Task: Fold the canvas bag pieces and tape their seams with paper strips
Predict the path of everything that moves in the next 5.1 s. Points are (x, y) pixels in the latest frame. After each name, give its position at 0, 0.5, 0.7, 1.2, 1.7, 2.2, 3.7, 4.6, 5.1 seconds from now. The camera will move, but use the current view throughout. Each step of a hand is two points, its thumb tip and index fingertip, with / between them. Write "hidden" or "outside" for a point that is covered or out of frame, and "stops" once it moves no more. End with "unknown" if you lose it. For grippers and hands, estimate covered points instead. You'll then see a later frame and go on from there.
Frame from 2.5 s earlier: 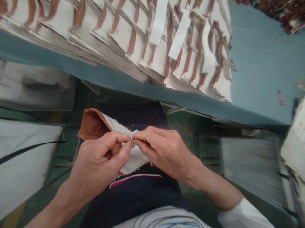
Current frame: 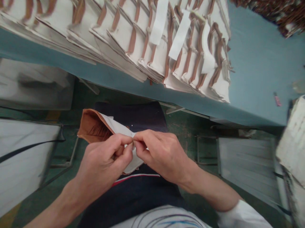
white canvas bag piece with brown lining: (113, 132) (116, 143) (115, 141) (115, 135) (115, 134) (117, 138) (117, 141) stops
white paper strip: (133, 139) (134, 147) (132, 143) (134, 141) (135, 141) (136, 142) (128, 140) (128, 143) (128, 144)
left hand: (127, 144)/(131, 150) (126, 154)/(131, 164) (126, 148)/(128, 158) (128, 144)/(132, 151) (129, 146)/(131, 153) (129, 155)/(131, 168) (125, 142)/(122, 150) (128, 144)/(126, 152) (127, 145)/(125, 154)
right hand: (139, 136)/(137, 146) (153, 124)/(151, 127) (151, 128)/(150, 133) (136, 141)/(134, 143) (137, 141)/(135, 148) (147, 133)/(147, 139) (133, 147)/(138, 144) (148, 134)/(150, 149) (148, 131)/(142, 136)

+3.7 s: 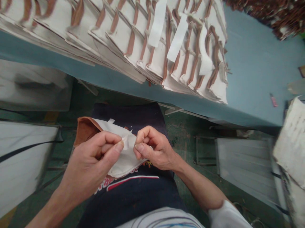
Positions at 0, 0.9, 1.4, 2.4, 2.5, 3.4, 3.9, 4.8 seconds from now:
white canvas bag piece with brown lining: (115, 142) (116, 143) (117, 144) (111, 148) (111, 148) (109, 137) (110, 137) (110, 142)
white paper strip: (126, 142) (127, 145) (127, 145) (118, 145) (118, 145) (123, 145) (129, 152) (121, 148)
left hand: (123, 144)/(121, 152) (126, 145)/(125, 154) (126, 146)/(123, 156) (116, 143)/(118, 150) (116, 143)/(120, 148) (118, 147)/(122, 155) (121, 150)/(125, 159) (117, 142)/(108, 153)
right hand: (131, 148)/(136, 146) (146, 136)/(149, 151) (147, 133)/(141, 137) (119, 142)/(121, 145) (119, 142)/(119, 147) (128, 139)/(130, 147) (135, 137)/(134, 144) (116, 151)/(125, 149)

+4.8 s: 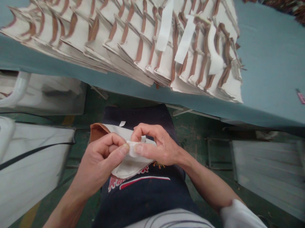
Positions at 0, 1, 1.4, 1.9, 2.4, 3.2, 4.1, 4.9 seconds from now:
white canvas bag piece with brown lining: (123, 142) (123, 149) (120, 134) (122, 134) (122, 135) (123, 135) (127, 145) (119, 139)
white paper strip: (133, 148) (142, 144) (144, 144) (138, 144) (135, 144) (135, 144) (138, 145) (137, 152)
left hand: (129, 143)/(120, 153) (119, 144)/(117, 155) (129, 147)/(131, 149) (132, 146)/(134, 148) (131, 146)/(131, 153) (131, 144)/(132, 150) (120, 141)/(121, 148) (129, 151)/(131, 157)
right hand: (129, 151)/(137, 149) (127, 151)/(138, 148) (135, 144)/(134, 148) (139, 144)/(133, 148) (137, 144)/(134, 150) (137, 142)/(135, 148) (143, 145)/(138, 153) (141, 148)/(134, 153)

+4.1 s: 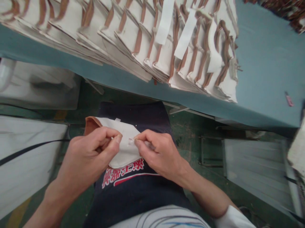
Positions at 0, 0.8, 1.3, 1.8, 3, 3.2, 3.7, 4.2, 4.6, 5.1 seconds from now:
white canvas bag piece with brown lining: (122, 141) (114, 134) (114, 132) (115, 132) (117, 139) (117, 139) (118, 139) (116, 130) (117, 130) (120, 136)
white paper strip: (133, 141) (132, 148) (129, 149) (131, 148) (131, 153) (132, 151) (134, 146) (135, 144) (135, 144) (135, 157)
left hand: (115, 137)/(116, 143) (124, 147)/(126, 153) (120, 148)/(121, 160) (126, 145)/(126, 155) (119, 146)/(119, 156) (119, 149)/(119, 156) (120, 140)/(115, 157) (124, 146)/(135, 133) (124, 144)/(129, 146) (117, 156)/(129, 161)
right hand: (138, 141)/(133, 149) (136, 144)/(129, 149) (135, 144)/(134, 155) (136, 143)/(135, 154) (134, 151)/(132, 157) (133, 149)/(131, 155) (132, 143)/(136, 149) (127, 140)/(140, 147) (131, 142)/(135, 145) (141, 154)/(135, 159)

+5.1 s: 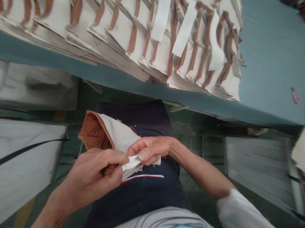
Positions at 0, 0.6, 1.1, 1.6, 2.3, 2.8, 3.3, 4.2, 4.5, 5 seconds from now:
white canvas bag piece with brown lining: (117, 141) (118, 143) (112, 143) (113, 142) (114, 140) (109, 139) (116, 132) (121, 134) (124, 131) (127, 131)
white paper strip: (132, 163) (127, 144) (126, 142) (123, 139) (122, 135) (127, 133) (138, 121) (137, 120) (144, 114) (142, 115)
left hand: (113, 162)/(126, 167) (115, 155)/(116, 162) (114, 143)/(112, 152) unknown
right hand: (137, 162)/(133, 165) (130, 169)/(127, 141) (111, 150)/(119, 149) (110, 138)/(120, 138) (119, 135)/(124, 138) (120, 141)/(120, 143) (138, 121)/(137, 122) (135, 120)/(135, 123) (141, 115)/(142, 116) (143, 113)/(142, 118)

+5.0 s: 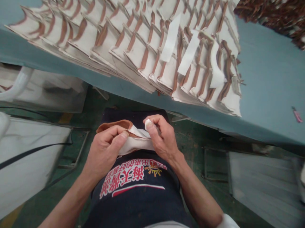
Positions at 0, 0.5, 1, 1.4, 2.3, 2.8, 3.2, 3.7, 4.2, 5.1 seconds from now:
white canvas bag piece with brown lining: (133, 138) (128, 140) (126, 141) (126, 142) (127, 143) (126, 142) (126, 140) (128, 142) (128, 138) (128, 141)
white paper strip: (148, 124) (140, 140) (137, 142) (139, 143) (136, 138) (133, 138) (132, 137) (133, 139) (135, 141) (131, 139)
left hand: (129, 133)/(130, 143) (131, 133)/(127, 150) (132, 131)/(129, 147) (131, 134)/(131, 148) (131, 134)/(130, 149) (129, 134)/(125, 149) (131, 140)/(132, 145) (125, 141)/(131, 146) (134, 138)/(134, 145) (128, 140)/(131, 143)
right hand: (149, 122)/(148, 126) (137, 136)/(137, 143) (130, 138)/(136, 147) (129, 133)/(134, 142) (135, 132)/(135, 135) (131, 132)/(132, 134) (130, 132)/(131, 134) (132, 132)/(132, 135) (132, 134)/(132, 137) (129, 137)/(129, 136)

